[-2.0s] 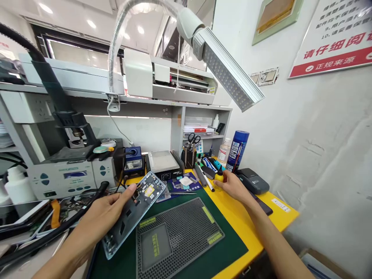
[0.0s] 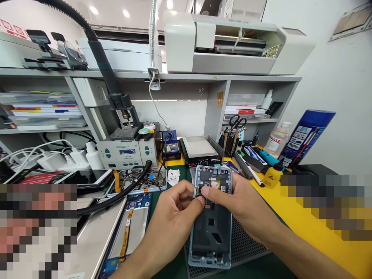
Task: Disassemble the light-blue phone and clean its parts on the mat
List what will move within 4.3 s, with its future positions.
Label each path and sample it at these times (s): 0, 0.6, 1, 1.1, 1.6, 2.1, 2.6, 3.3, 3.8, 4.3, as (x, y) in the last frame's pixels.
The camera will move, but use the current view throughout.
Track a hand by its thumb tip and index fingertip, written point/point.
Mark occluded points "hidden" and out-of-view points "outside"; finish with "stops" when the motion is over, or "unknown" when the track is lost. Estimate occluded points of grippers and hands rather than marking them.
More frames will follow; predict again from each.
opened light-blue phone: (211, 216) (213, 218) (213, 212) (214, 213) (214, 214) (216, 207) (217, 212) stops
left hand: (207, 195)/(202, 206) (208, 193)/(205, 205) (201, 190)/(203, 197) (199, 185)/(205, 197) (198, 188)/(196, 184) (195, 198)/(202, 199) (194, 195)/(201, 197) (194, 193)/(200, 195) (195, 192)/(201, 195) (195, 201)/(203, 204)
right hand: (202, 188)/(204, 184) (208, 184)/(207, 180) (209, 190)/(206, 171) (210, 191)/(207, 173) (209, 192)/(205, 173) (211, 187)/(206, 169) (210, 190)/(204, 169) stops

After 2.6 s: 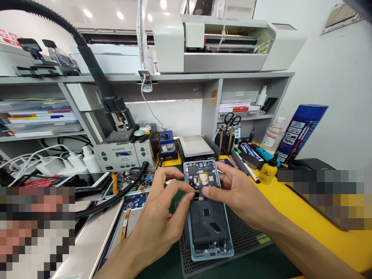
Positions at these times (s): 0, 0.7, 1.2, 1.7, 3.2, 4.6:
opened light-blue phone: (207, 208) (206, 208) (205, 208) (205, 207) (206, 199) (210, 185)
left hand: (185, 193)/(192, 195) (185, 191)/(191, 193) (186, 190)/(192, 193) (186, 200)/(193, 201) (186, 194)/(192, 183) (175, 188)/(172, 179)
right hand: (200, 188)/(196, 168) (201, 191)/(196, 168) (202, 190)/(195, 168) (201, 189)/(196, 166) (203, 181)/(200, 163) (234, 165)/(236, 175)

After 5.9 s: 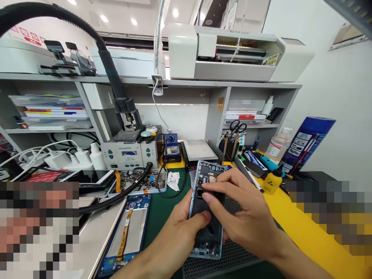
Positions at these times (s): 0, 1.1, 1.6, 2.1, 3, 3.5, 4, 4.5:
opened light-blue phone: (208, 208) (210, 214) (210, 214) (212, 213) (207, 214) (207, 213) (204, 214) (203, 216)
left hand: (213, 210)/(213, 190) (216, 197)/(221, 193) (216, 196)/(221, 193) (212, 194)/(223, 192) (205, 193)/(218, 194) (200, 192)/(209, 198) (197, 191)/(202, 210) (199, 191)/(207, 204)
right hand: (211, 192)/(204, 188) (213, 194)/(209, 200) (213, 195)/(209, 200) (212, 197)/(210, 202) (211, 194)/(209, 195) (230, 183)/(233, 170) (206, 192)/(203, 175) (205, 191)/(202, 177)

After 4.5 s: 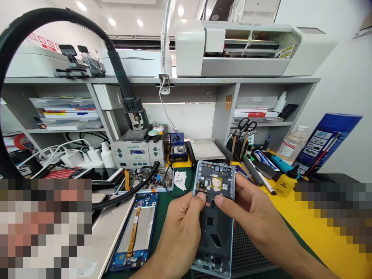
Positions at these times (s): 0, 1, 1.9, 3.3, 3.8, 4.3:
opened light-blue phone: (213, 218) (216, 222) (217, 221) (218, 224) stops
left hand: (208, 192)/(217, 205) (213, 192)/(224, 206) (210, 200)/(223, 202) (216, 203)/(230, 198) (215, 202)/(228, 197) (216, 202)/(228, 201)
right hand: (215, 192)/(211, 177) (212, 189)/(211, 184) (212, 186)/(210, 181) (227, 200)/(213, 197) (219, 195)/(214, 200) (220, 194)/(215, 198)

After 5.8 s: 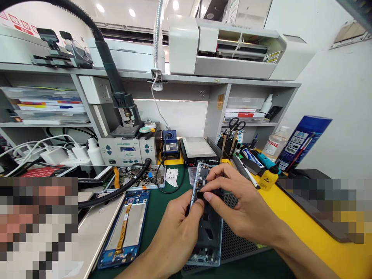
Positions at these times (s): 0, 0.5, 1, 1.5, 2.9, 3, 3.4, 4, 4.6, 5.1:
opened light-blue phone: (207, 213) (208, 213) (208, 213) (208, 213) (205, 217) (205, 218) (205, 220) (205, 216) (205, 205) (207, 205)
left hand: (204, 194)/(215, 191) (207, 196)/(217, 191) (207, 194)/(218, 193) (208, 196)/(217, 197) (203, 199)/(194, 216) (203, 198)/(191, 215) (201, 198)/(197, 214) (200, 188)/(195, 206) (199, 189)/(199, 206) (200, 195)/(206, 204)
right hand: (209, 194)/(204, 196) (209, 190)/(205, 194) (209, 191)/(205, 194) (209, 190)/(205, 193) (221, 196)/(211, 197) (221, 197)/(211, 199) (222, 195)/(215, 199) (224, 198)/(217, 200) (217, 200)/(202, 193) (223, 201)/(202, 200)

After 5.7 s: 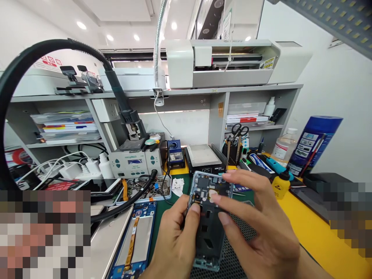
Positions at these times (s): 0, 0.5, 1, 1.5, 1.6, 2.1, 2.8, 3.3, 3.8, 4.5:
opened light-blue phone: (208, 220) (204, 214) (203, 214) (201, 214) (202, 214) (203, 211) (197, 200) (198, 201) (198, 203) (191, 205)
left hand: (202, 202)/(207, 212) (195, 195)/(199, 197) (201, 200)/(202, 195) (200, 199)/(200, 197) (199, 199)/(201, 196) (197, 193)/(201, 189) (194, 191)/(196, 189) (193, 192)/(192, 197) (195, 193)/(198, 187) (188, 191)/(180, 181)
right hand: (231, 214)/(217, 201) (204, 212)/(193, 195) (206, 214)/(194, 196) (206, 216)/(194, 199) (206, 216)/(193, 200) (204, 212)/(195, 194) (227, 193)/(227, 196) unknown

